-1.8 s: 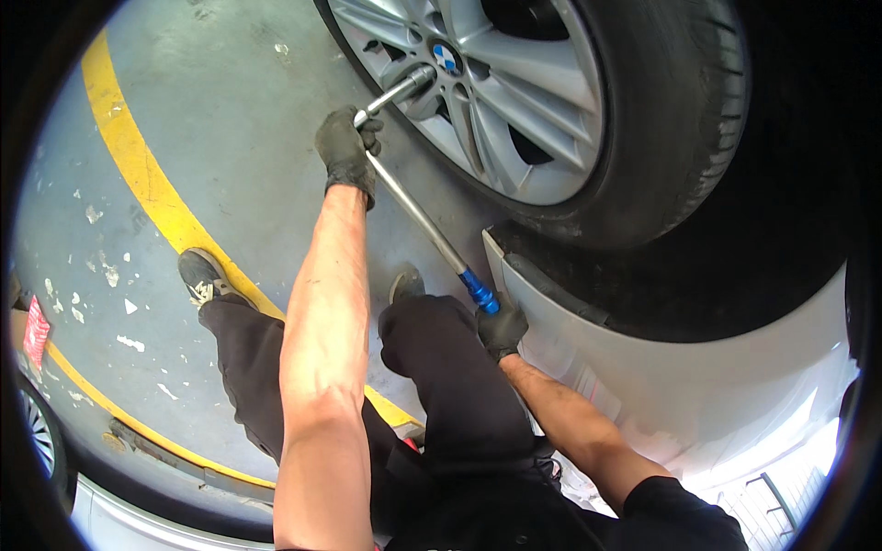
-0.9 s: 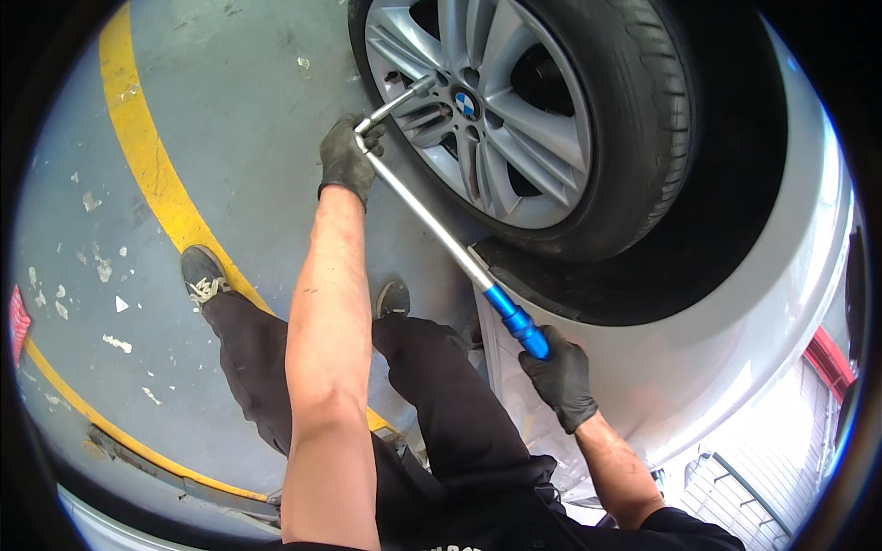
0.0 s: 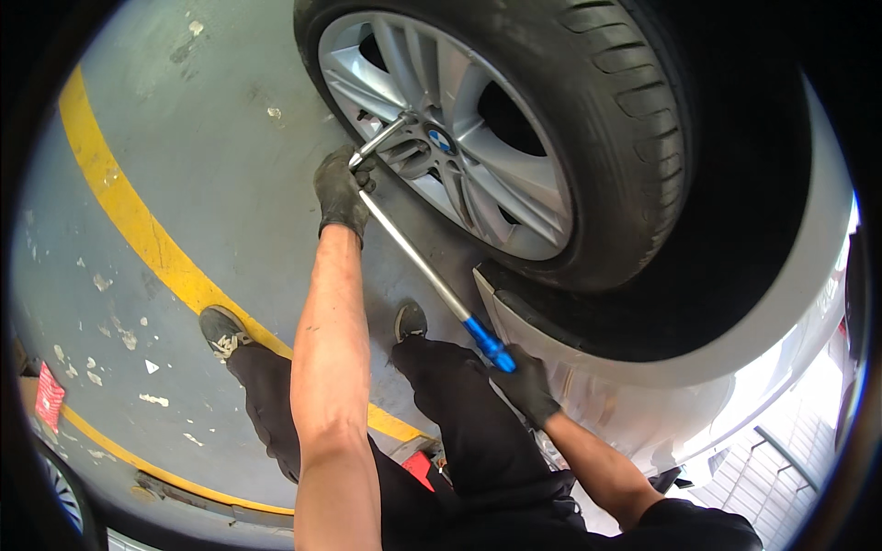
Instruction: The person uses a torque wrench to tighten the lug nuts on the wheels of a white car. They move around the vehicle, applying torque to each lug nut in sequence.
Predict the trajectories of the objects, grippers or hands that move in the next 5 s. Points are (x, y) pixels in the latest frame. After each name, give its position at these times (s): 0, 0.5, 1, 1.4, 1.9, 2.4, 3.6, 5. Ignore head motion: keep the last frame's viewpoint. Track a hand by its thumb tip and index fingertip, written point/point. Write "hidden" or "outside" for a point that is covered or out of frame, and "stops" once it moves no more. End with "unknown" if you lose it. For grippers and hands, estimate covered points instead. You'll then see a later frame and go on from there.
torque wrench with blue handle: (436, 281) (438, 272) (431, 268) (459, 299) (470, 296) (452, 286) (467, 286) (495, 321)
chrome lug socket: (405, 120) (401, 114) (399, 114) (407, 120) (435, 116) (418, 115) (430, 117) (459, 157)
left hand: (349, 146)/(356, 147) (347, 145)/(353, 144) (335, 141)/(342, 136) (341, 165)/(348, 163) (361, 158)/(370, 155) (359, 137)/(369, 135) (367, 147)/(372, 145) (402, 180)/(410, 183)
right hand: (488, 365)/(501, 351) (497, 343)/(501, 338) (480, 326)/(484, 319) (543, 382)/(546, 371) (537, 379)/(542, 366) (491, 349)/(500, 337) (520, 359)/(526, 359) (549, 403)/(556, 393)

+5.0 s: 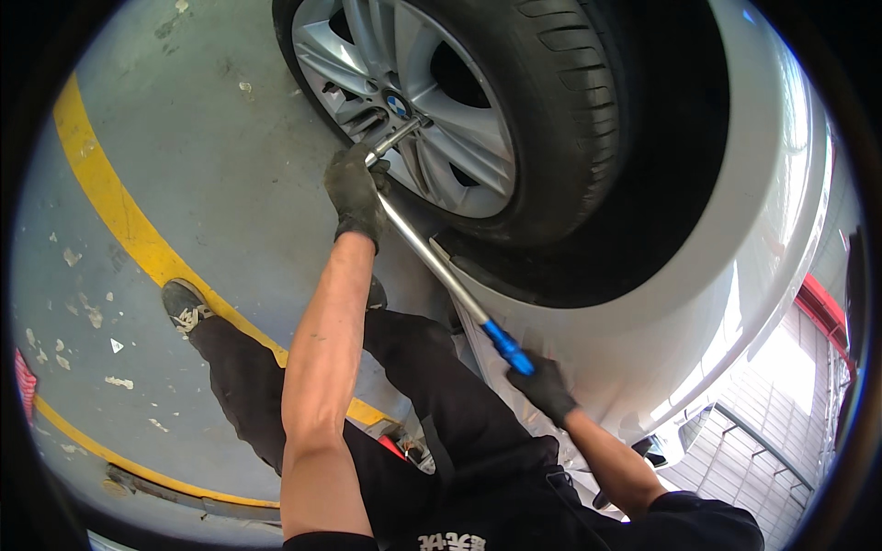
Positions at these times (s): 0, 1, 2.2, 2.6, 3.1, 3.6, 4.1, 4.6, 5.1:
torque wrench with blue handle: (451, 281) (440, 276) (438, 273) (466, 268) (438, 273) (450, 283) (437, 343) (397, 367) hidden
chrome lug socket: (416, 123) (410, 117) (426, 138) (410, 134) (408, 136) (415, 141) (391, 127) (314, 164) hidden
left hand: (361, 143)/(368, 146) (357, 140)/(362, 143) (375, 153)/(381, 162) (364, 157)/(372, 159) (358, 156)/(363, 160) (357, 164)/(362, 168) (388, 116)/(395, 122) (301, 164)/(311, 162) unknown
right hand: (510, 369)/(517, 360) (485, 342)/(489, 335) (480, 345)/(489, 335) (553, 361)/(557, 347) (496, 346)/(499, 340) (540, 366)/(540, 360) (527, 399)/(526, 391) (481, 416)/(488, 406) outside/(607, 526)

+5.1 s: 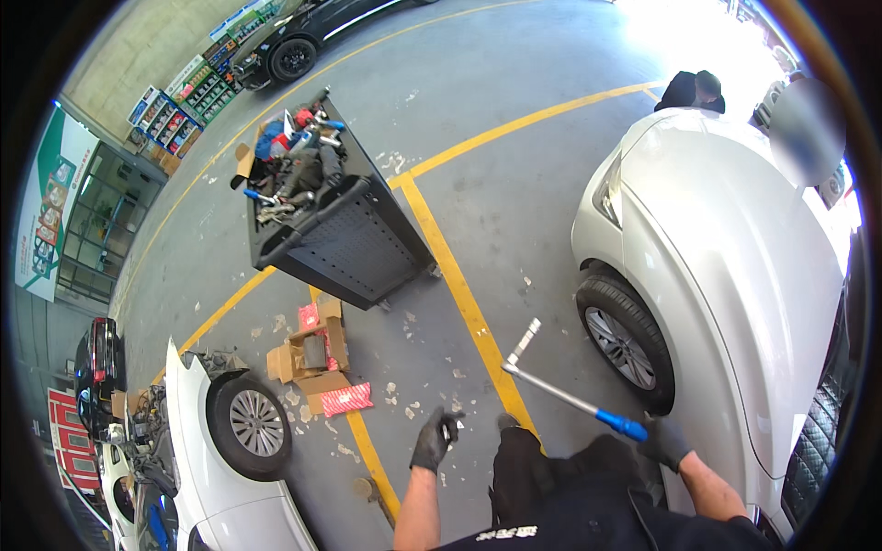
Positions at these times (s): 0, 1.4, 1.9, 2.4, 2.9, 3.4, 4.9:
torque wrench with blue handle: (579, 404) (314, 101) (284, 105) (272, 128) (287, 145) (275, 163) hidden
chrome lug socket: (448, 426) (305, 175) hidden hidden hidden hidden hidden
left hand: (440, 408)/(462, 415) (289, 168)/(300, 168) (274, 203)/(284, 216) (579, 275)/(570, 271) (548, 285)/(542, 291) (529, 410)/(518, 403) outside
right hand: (642, 443)/(644, 434) (311, 124)/(321, 140) (287, 172)/(292, 174) (287, 197)/(277, 200) (280, 182)/(266, 184) (318, 282)/(319, 292) outside

